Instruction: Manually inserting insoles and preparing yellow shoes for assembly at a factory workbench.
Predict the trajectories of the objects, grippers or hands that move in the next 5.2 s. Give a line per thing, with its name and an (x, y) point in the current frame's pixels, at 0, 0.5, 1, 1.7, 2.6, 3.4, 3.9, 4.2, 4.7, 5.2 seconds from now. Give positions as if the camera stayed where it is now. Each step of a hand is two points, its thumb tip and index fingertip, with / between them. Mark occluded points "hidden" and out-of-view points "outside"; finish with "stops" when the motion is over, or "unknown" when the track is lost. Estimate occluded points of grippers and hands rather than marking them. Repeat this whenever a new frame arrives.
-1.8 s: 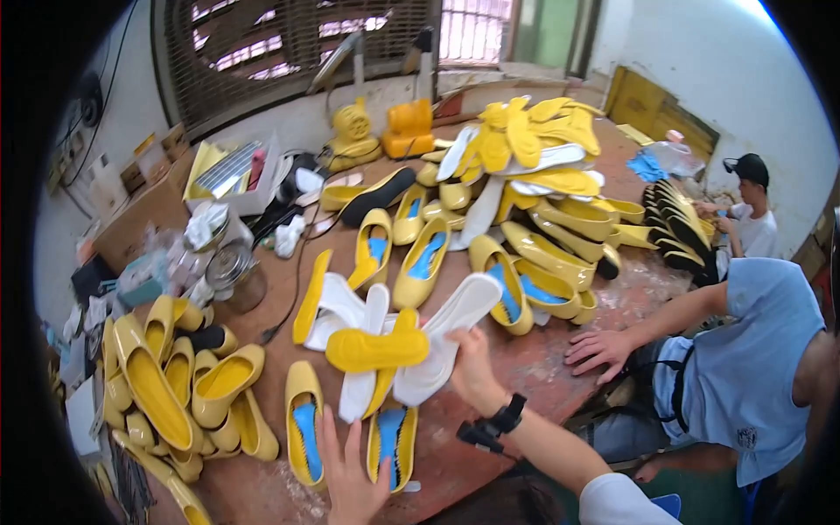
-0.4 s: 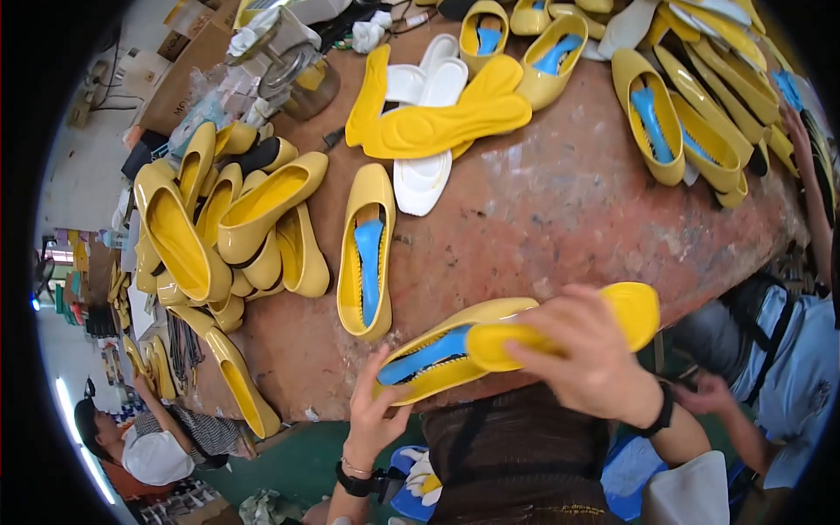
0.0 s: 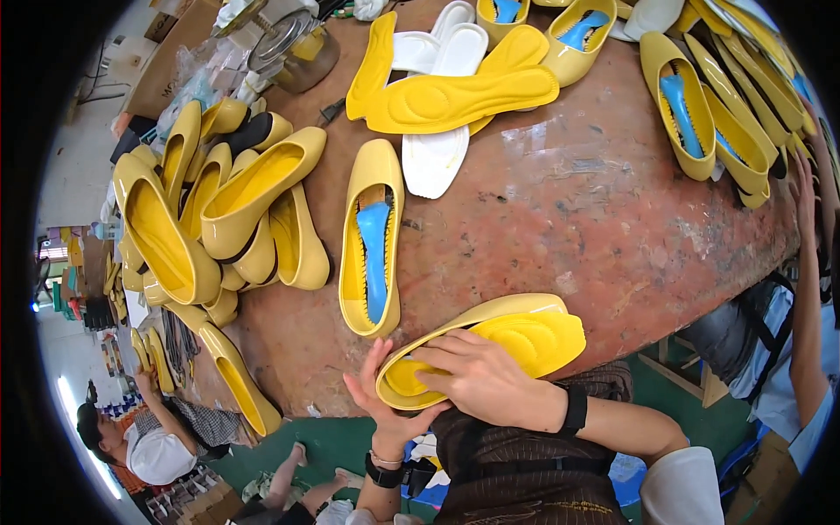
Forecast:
yellow shoe: (466, 344) (461, 348) (467, 347) (509, 303) (513, 299) (503, 300) (234, 369) (172, 348) (201, 375) (201, 375)
yellow shoe: (677, 105) (677, 105) (677, 105) (677, 105) (677, 105) (677, 105) (639, 81) (527, 226) (528, 248) (505, 253)
yellow and white insole: (492, 352) (487, 354) (494, 346) (515, 334) (520, 311) (509, 321) hidden hidden hidden hidden
yellow and white insole: (459, 100) (459, 100) (459, 100) (459, 100) (459, 100) (459, 100) (459, 100) (459, 100) (451, 104) (747, 247)
left hand: (453, 403)/(342, 368) (457, 407)/(342, 370) (413, 383)/(406, 364) (534, 395)/(515, 351) (530, 404)/(514, 360) (528, 399)/(518, 358) (282, 465)/(263, 427) (207, 383)/(183, 372) (281, 379)/(234, 369) (476, 322)/(467, 312)
right hand: (443, 393)/(426, 374) (442, 390)/(420, 369) (438, 389)/(421, 373) (533, 345)/(517, 317) (521, 369)/(519, 320) (506, 290)/(514, 288) (643, 137)/(639, 101) (516, 262)/(512, 253) (510, 133)/(503, 91) (734, 292)/(709, 195)

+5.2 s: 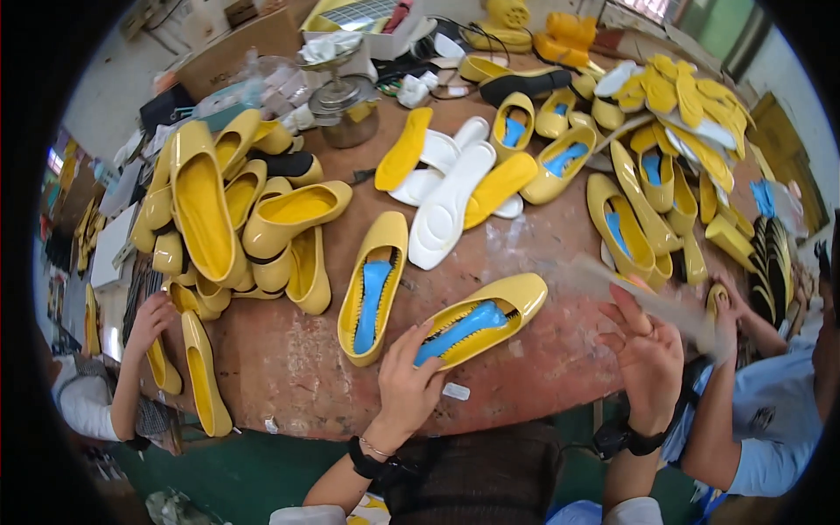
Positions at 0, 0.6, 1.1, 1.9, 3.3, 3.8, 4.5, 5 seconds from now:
yellow shoe: (472, 324) (433, 401) (438, 395) (440, 392) (475, 354) stops
yellow and white insole: (643, 302) (520, 334) (454, 402) (457, 397) (475, 375) (480, 372) (473, 379) (473, 378)
left hand: (445, 371)/(441, 360) (418, 437)/(355, 383) (416, 435)/(321, 395) (393, 417)/(384, 394) (489, 443)/(478, 425) (490, 446)/(478, 435) (490, 443)/(480, 425) (489, 444)/(484, 420)
right hand: (641, 335)/(628, 281) (525, 376)/(535, 308) (409, 427)/(398, 410) (397, 431)/(379, 419) (477, 396)/(464, 360) (467, 392)/(460, 355) (468, 361)/(467, 326) (470, 358)/(466, 333)

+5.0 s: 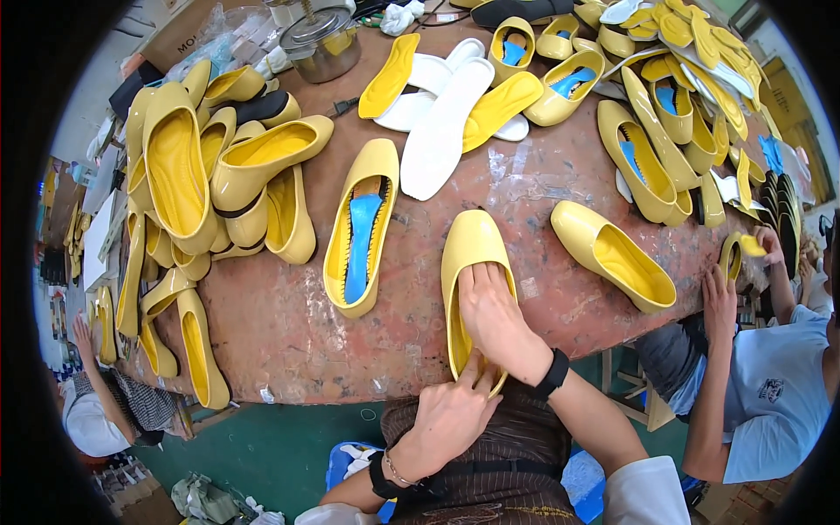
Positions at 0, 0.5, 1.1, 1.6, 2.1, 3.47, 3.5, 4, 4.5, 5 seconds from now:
yellow shoe: (361, 228) (361, 228) (361, 228) (361, 228) (361, 228) (361, 228) (361, 228) (361, 228) (433, 331) (437, 330)
yellow shoe: (478, 298) (477, 292) (488, 300) (486, 303) (482, 304) (103, 252) (105, 257) (136, 247) stops
yellow shoe: (613, 256) (613, 256) (613, 256) (613, 256) (613, 256) (88, 265) (88, 271) (130, 276) stops
yellow and white insole: (478, 323) (475, 308) (482, 325) (485, 334) (482, 324) (111, 260) (112, 266) (139, 253) stops
yellow and white insole: (446, 129) (446, 129) (446, 129) (446, 129) (446, 129) (451, 132) (437, 132) (595, 232) (630, 283) (453, 338)
left hand: (498, 399)/(491, 371) (487, 402)/(481, 382) (485, 407)/(489, 376) (487, 408)/(495, 376) (474, 374)/(457, 328) (105, 289)/(100, 289) (107, 286)/(102, 287) (364, 310)/(322, 254) (383, 380)/(380, 366) (413, 393)/(308, 333)
right hand: (473, 301)/(468, 272) (488, 349)/(488, 293) (484, 308)/(484, 280) (470, 301)/(472, 290) (525, 334)/(507, 308) (437, 140)/(465, 133) (430, 139)/(460, 131) (596, 242)/(579, 185) (613, 326)/(629, 261) (406, 373)/(389, 353)

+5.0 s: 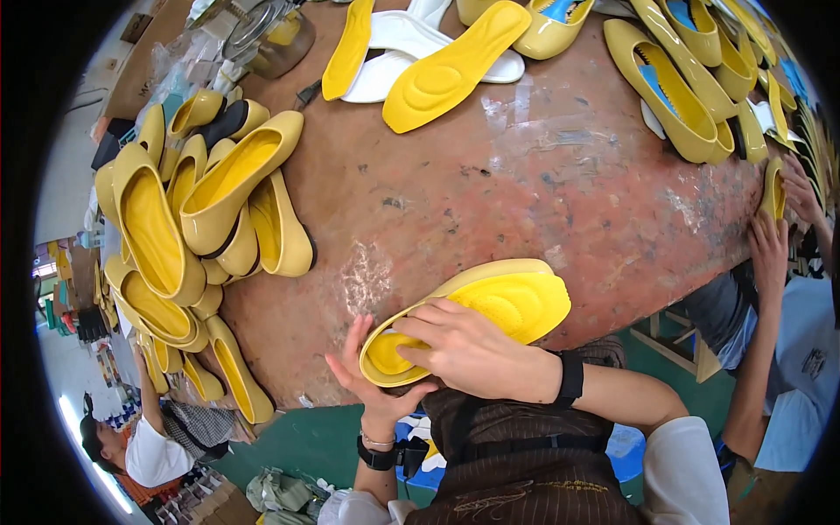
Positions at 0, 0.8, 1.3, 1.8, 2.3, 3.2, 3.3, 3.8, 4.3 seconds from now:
yellow shoe: (457, 318) (441, 323) (450, 317) (484, 274) (486, 273) (492, 270) (491, 269) (484, 266) (490, 273)
yellow and white insole: (475, 324) (469, 324) (462, 321) (487, 328) (482, 299) (493, 305) (490, 305) (493, 301) (497, 298)
left hand: (442, 387)/(321, 349) (423, 390)/(349, 326) (394, 354)/(383, 338) (520, 382)/(504, 354) (527, 373)/(509, 343) (529, 372)/(513, 354) (525, 374)/(512, 354) (523, 371)/(509, 330) (476, 318)/(446, 273)
right hand: (431, 368)/(410, 351) (420, 381)/(391, 365) (449, 350)/(428, 334) (513, 346)/(489, 305) (489, 283)/(474, 240) (489, 288)/(477, 250) (491, 278)/(484, 247) (472, 265)/(471, 254) (716, 241)/(717, 220)

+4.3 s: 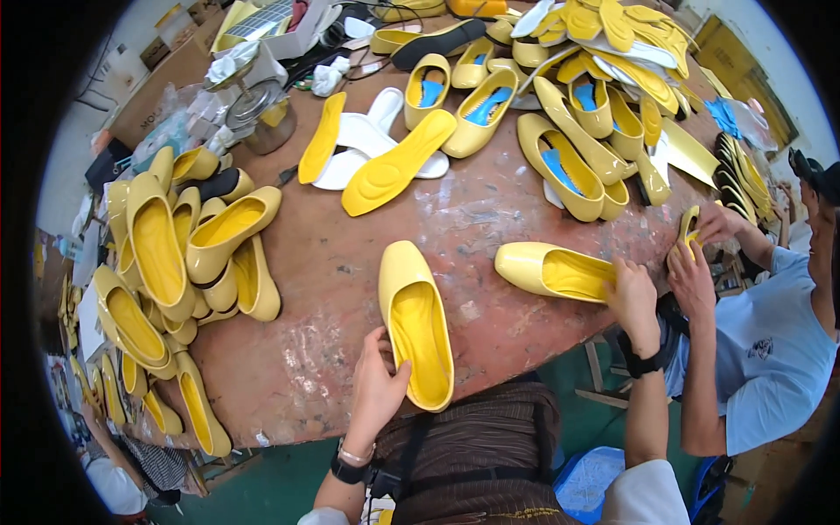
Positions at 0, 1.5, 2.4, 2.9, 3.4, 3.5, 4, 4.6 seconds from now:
yellow shoe: (416, 325) (114, 339) (108, 277) stops
yellow shoe: (558, 273) (140, 327) (133, 286) stops
yellow shoe: (559, 165) (429, 265) (411, 251) (413, 334) (389, 359) (396, 357) (382, 358) (387, 365)
yellow and white insole: (420, 341) (115, 348) (98, 277) hidden hidden hidden hidden hidden
yellow and white insole: (399, 163) (399, 163) (469, 184) (565, 318) (441, 351) (424, 364) (411, 373) (418, 373)
left hand: (407, 363)/(383, 328) (119, 372)/(118, 364) (359, 337)/(332, 296) (383, 395)/(381, 384) (385, 419)/(303, 372) (389, 418)/(296, 374) (392, 422)/(287, 387) (358, 401)/(343, 377)
right hand: (617, 280)/(615, 264) (433, 177)/(424, 178) (518, 146)/(500, 131) (592, 267)/(549, 264) (407, 395)/(380, 368) (391, 402)/(372, 387) (373, 406)/(357, 391) (365, 412)/(345, 399)

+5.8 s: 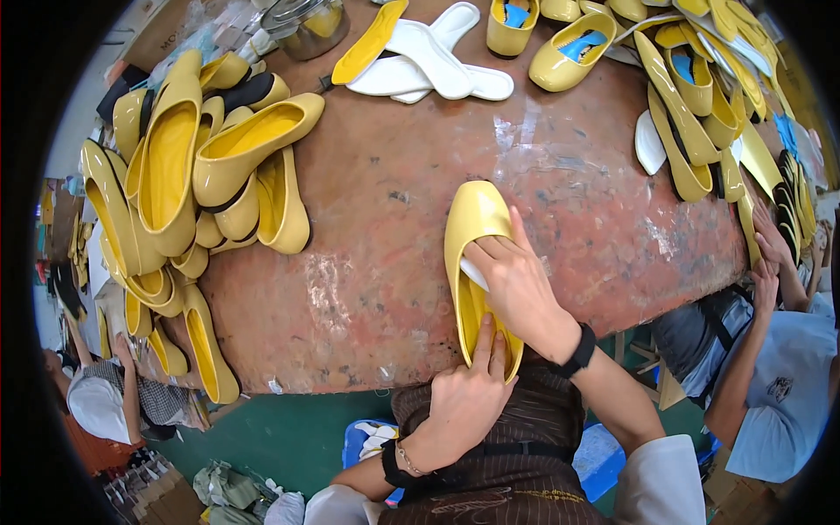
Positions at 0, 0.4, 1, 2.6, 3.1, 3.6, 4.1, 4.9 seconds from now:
yellow shoe: (483, 276) (481, 272) (482, 274) (388, 268) (78, 320) (122, 277) (105, 272) (100, 261)
yellow shoe: hidden (697, 244) (697, 244) (477, 229) (84, 298) (134, 274) (118, 259) (107, 254)
yellow shoe: (512, 24) (512, 24) (512, 24) (512, 24) (518, 7) (525, 42) stops
yellow and white insole: (483, 299) (485, 289) (487, 298) (400, 291) (92, 329) (128, 285) (112, 282) (108, 270)
bunch of white and yellow insoles: (417, 58) (417, 58) (417, 58) (417, 58) (417, 58) (418, 72) (476, 158) (517, 163)
left hand: (511, 380)/(495, 352) (504, 383)/(492, 358) (509, 376)/(493, 365) (416, 304)/(416, 264) (92, 339)/(76, 343) (129, 295)/(115, 287) (123, 271)/(107, 262) (136, 285)/(116, 275)
right hand: (486, 286)/(469, 256) (491, 312)/(484, 260) (484, 287)/(467, 249) (487, 333)/(493, 303) (505, 57)/(511, 32) (454, 92)/(423, 63) (501, 119)/(497, 89) (584, 191)/(604, 155)

